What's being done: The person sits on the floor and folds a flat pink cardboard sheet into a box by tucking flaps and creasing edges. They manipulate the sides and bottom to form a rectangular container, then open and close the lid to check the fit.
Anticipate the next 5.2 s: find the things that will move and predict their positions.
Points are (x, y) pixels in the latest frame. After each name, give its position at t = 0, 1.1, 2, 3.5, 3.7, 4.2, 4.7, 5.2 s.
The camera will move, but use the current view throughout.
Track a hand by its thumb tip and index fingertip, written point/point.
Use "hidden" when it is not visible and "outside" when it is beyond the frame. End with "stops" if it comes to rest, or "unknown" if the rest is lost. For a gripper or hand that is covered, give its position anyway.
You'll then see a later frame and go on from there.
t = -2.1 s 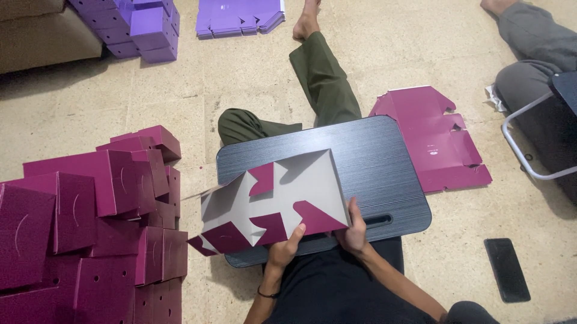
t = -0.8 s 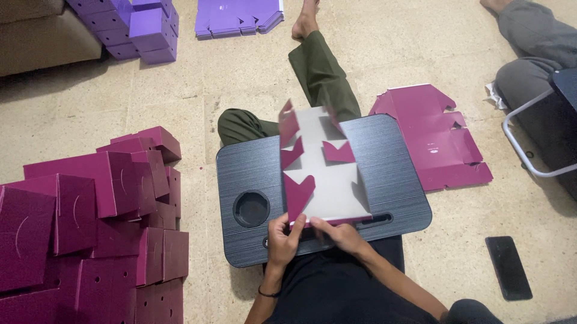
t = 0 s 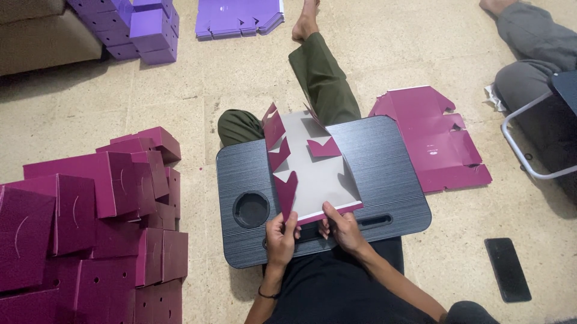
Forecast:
pink cardboard box with white inside: (310, 165) (303, 166) (302, 168) (343, 171) (355, 171) (352, 175) (346, 183) (340, 184)
left hand: (296, 212)/(300, 231) (293, 213)/(298, 233) (292, 213)/(297, 232) (306, 222)/(306, 229) (307, 215)/(307, 226) (293, 215)/(298, 224) (296, 216)/(298, 208) (292, 217)/(296, 234)
right hand: (325, 203)/(324, 224) (333, 199)/(327, 222) (339, 196)/(325, 219) (310, 222)/(308, 241) (313, 215)/(310, 236) (325, 210)/(315, 235) (317, 214)/(318, 241) (317, 213)/(316, 241)

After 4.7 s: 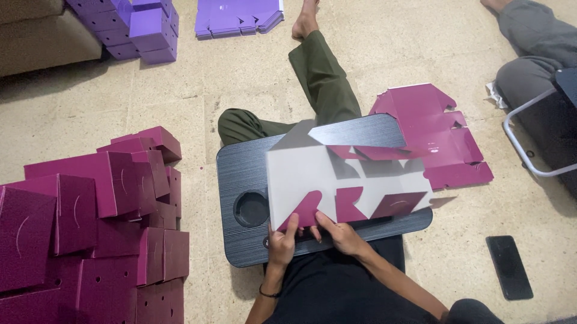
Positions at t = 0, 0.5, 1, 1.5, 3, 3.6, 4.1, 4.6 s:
pink cardboard box with white inside: (346, 182) (340, 182) (330, 185) (326, 186) (295, 191) (278, 193) (277, 195) (277, 189)
left hand: (296, 215)/(299, 207) (292, 216)/(296, 232) (293, 215)/(297, 232) (308, 226)/(306, 241) (300, 226)/(298, 230) (291, 215)/(293, 231) stops
right hand: (317, 213)/(319, 239) (317, 211)/(317, 240) (328, 205)/(315, 231) (316, 209)/(314, 237) (329, 205)/(319, 230) (339, 200)/(323, 225) (344, 192)/(337, 217) (312, 207)/(323, 229)

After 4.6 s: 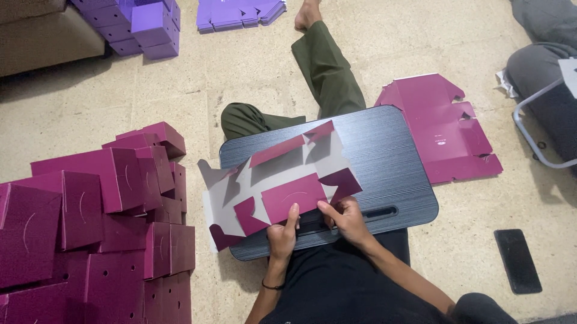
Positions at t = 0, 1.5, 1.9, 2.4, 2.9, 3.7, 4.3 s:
pink cardboard box with white inside: (279, 184) (280, 185) (296, 172) (292, 174) (286, 175) (287, 168) (303, 165)
left hand: (296, 207)/(299, 226) (287, 205)/(308, 208) (294, 205)/(295, 194) (305, 200)/(283, 177) (313, 203)/(306, 204) (308, 204)/(300, 192) (299, 197)/(277, 177)
right hand: (315, 202)/(326, 224) (350, 186)/(356, 173) (375, 180)/(368, 175) (368, 184)/(360, 184) (343, 200)/(345, 196) (334, 200)/(329, 198) (353, 193)/(351, 193)

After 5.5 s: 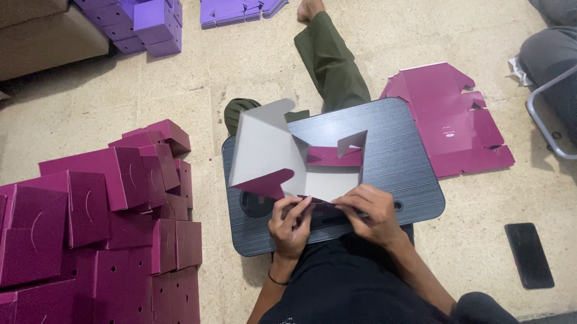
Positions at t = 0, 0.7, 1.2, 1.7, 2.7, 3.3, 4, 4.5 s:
pink cardboard box with white inside: (302, 160) (325, 155) (330, 155) (333, 153) (309, 162) (304, 164) (312, 171) (323, 162)
left hand: (310, 204)/(310, 197) (334, 214)/(336, 191) (333, 209)/(328, 194) (341, 219)/(319, 188) (317, 202)/(310, 194) (318, 201)/(312, 198) (323, 208)/(319, 209) (327, 204)/(325, 203)
right hand: (336, 202)/(334, 204) (338, 202)/(335, 201) (337, 200)/(338, 196) (370, 165)/(400, 138) (321, 218)/(325, 205) (332, 216)/(329, 209) (322, 219)/(330, 171) (352, 189)/(362, 165)

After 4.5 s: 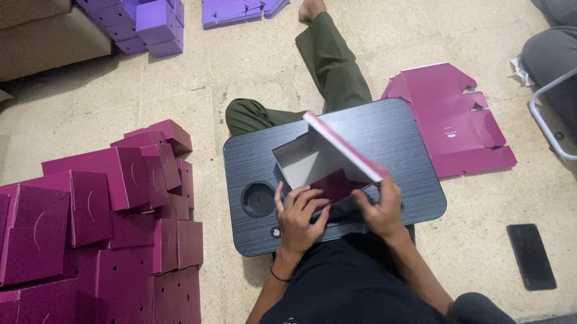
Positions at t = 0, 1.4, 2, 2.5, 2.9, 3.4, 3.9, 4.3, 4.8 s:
pink cardboard box with white inside: (325, 162) (334, 158) (345, 152) (351, 150) (351, 151) (354, 153) (349, 155) stops
left hand: (328, 204)/(326, 203) (331, 205)/(329, 205) (331, 206)/(324, 212) (315, 209)/(323, 168) (318, 184)/(318, 178) (317, 186)/(325, 181) (321, 183)/(325, 185) (324, 187)/(325, 197) (311, 215)/(309, 215)
right hand: (353, 189)/(363, 165) (390, 186)/(376, 157) (374, 175)/(363, 174) (358, 183)/(357, 177) (346, 213)/(346, 191) (354, 195)/(353, 186) (349, 196)/(342, 191) (345, 199)/(336, 193) (338, 199)/(337, 197)

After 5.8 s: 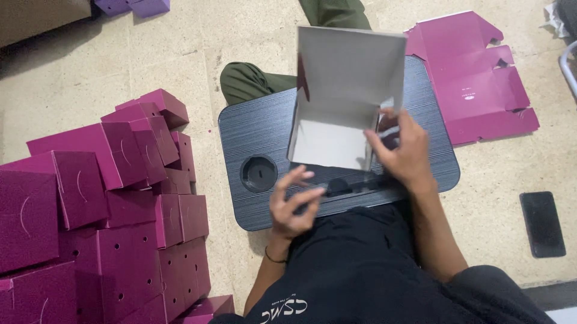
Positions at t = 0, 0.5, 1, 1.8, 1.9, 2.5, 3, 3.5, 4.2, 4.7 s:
pink cardboard box with white inside: (343, 112) (334, 102) (336, 104) (338, 106) (338, 105) (339, 107) (339, 107) (338, 108) (338, 110) (339, 114)
left hand: (319, 195)/(322, 193) (285, 134)/(280, 119) (294, 126)/(288, 106) (291, 131)/(296, 127) (293, 131)/(296, 127) (294, 134)/(294, 130) (296, 139)/(296, 132) (293, 140)/(294, 129) (295, 141)/(295, 132) (291, 144)/(268, 92)
right hand: (367, 130)/(381, 115) (388, 118)/(391, 106) (374, 126)/(378, 110) (381, 124)/(389, 111) (381, 124)/(388, 112) (381, 125)/(380, 115) (380, 127)/(380, 115) (381, 129)/(395, 98) (382, 129)/(390, 102) (382, 129)/(391, 108)

